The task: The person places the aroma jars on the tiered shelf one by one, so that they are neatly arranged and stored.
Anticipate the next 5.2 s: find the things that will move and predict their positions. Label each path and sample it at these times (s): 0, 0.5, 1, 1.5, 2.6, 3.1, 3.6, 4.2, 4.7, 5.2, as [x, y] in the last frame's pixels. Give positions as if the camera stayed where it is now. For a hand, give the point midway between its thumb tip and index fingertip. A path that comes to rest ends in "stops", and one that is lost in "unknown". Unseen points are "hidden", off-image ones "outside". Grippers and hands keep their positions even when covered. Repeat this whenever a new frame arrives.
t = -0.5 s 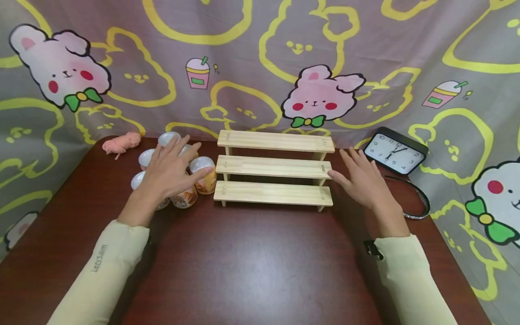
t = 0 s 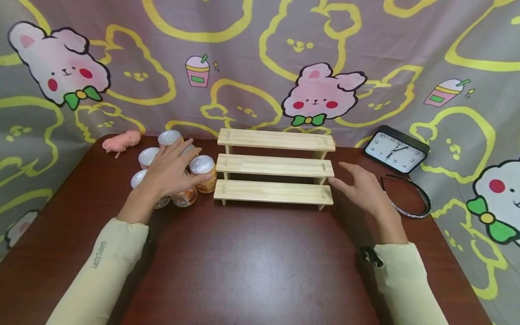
orange aroma jar with silver lid: [204, 174] [204, 174] [204, 174] [201, 165] [210, 152] [225, 146] [243, 144] [268, 140] [284, 139] [295, 136]
left hand: [204, 163] [205, 166] [202, 171] [201, 158] [210, 142] [226, 135] [246, 133] [274, 129] [289, 126] [302, 122]
right hand: [335, 171] [331, 189] [330, 195] stops

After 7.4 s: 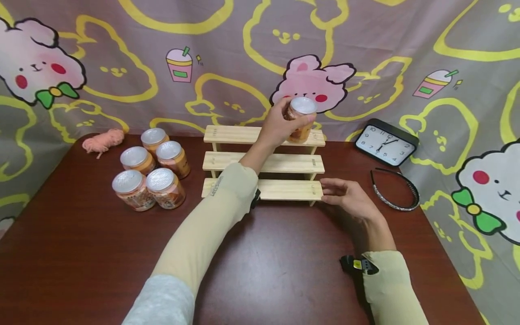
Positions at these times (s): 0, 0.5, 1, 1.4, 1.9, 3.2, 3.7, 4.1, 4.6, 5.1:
left hand: [307, 107] [300, 104] [288, 105] [275, 111] [249, 112] [182, 127] [153, 134] [137, 141] [130, 145] [135, 155]

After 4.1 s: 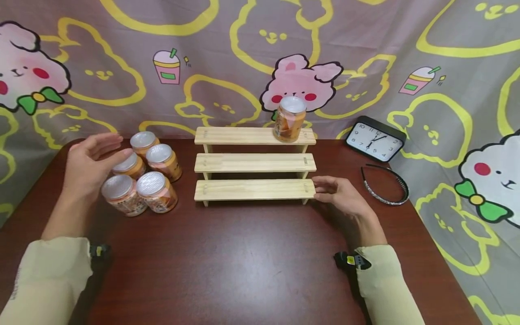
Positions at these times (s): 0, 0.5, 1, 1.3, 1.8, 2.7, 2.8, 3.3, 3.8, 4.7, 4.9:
yellow-orange aroma jar with silver lid: [129, 166] [129, 166] [129, 166] [127, 166] [125, 163] [114, 148] [116, 147] [129, 141] [151, 141] [183, 131] [189, 130]
left hand: [125, 144] [117, 149] [123, 159] [126, 159] [121, 155] [105, 134] [106, 133] [121, 125] [146, 124] [179, 113] [186, 112]

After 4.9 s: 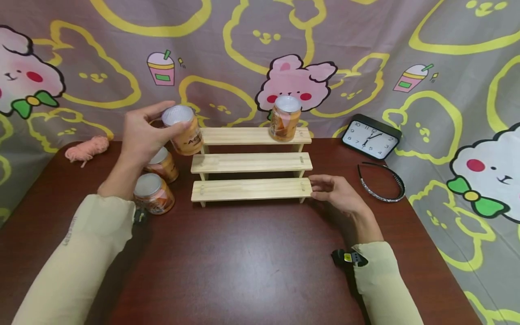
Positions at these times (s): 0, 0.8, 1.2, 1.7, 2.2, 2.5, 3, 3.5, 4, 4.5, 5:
yellow-orange aroma jar with silver lid: [184, 131] [207, 124] [214, 121] [218, 119] stops
left hand: [181, 113] [208, 106] [216, 105] [221, 102] [222, 100] [222, 99] [217, 100] [202, 106] [191, 114] [172, 127] [157, 139]

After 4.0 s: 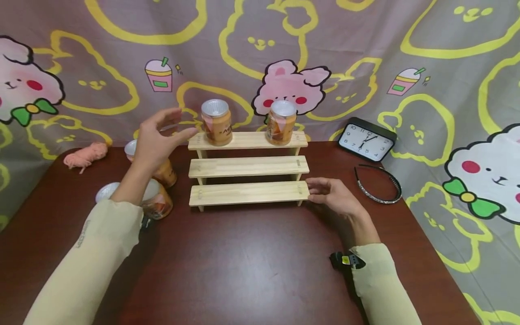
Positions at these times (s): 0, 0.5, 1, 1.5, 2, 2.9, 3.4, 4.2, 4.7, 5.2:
peach patterned aroma jar with silver lid: [155, 200] [155, 200] [155, 200] [155, 200] [155, 200] [147, 198] [148, 193] [157, 184] [163, 178] [178, 172]
left hand: [188, 118] [169, 132] [155, 143] [143, 160] [146, 180] [154, 190] [151, 184] [155, 172] [164, 163] [182, 156]

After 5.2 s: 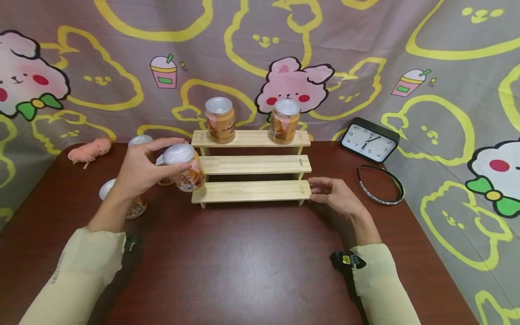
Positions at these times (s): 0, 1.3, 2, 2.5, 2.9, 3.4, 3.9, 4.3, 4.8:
peach patterned aroma jar with silver lid: [184, 168] [235, 160] [257, 154] [270, 152] [278, 152] [281, 153] [284, 152] stops
left hand: [186, 153] [240, 149] [262, 141] [275, 139] [285, 142] [289, 142] [291, 141] stops

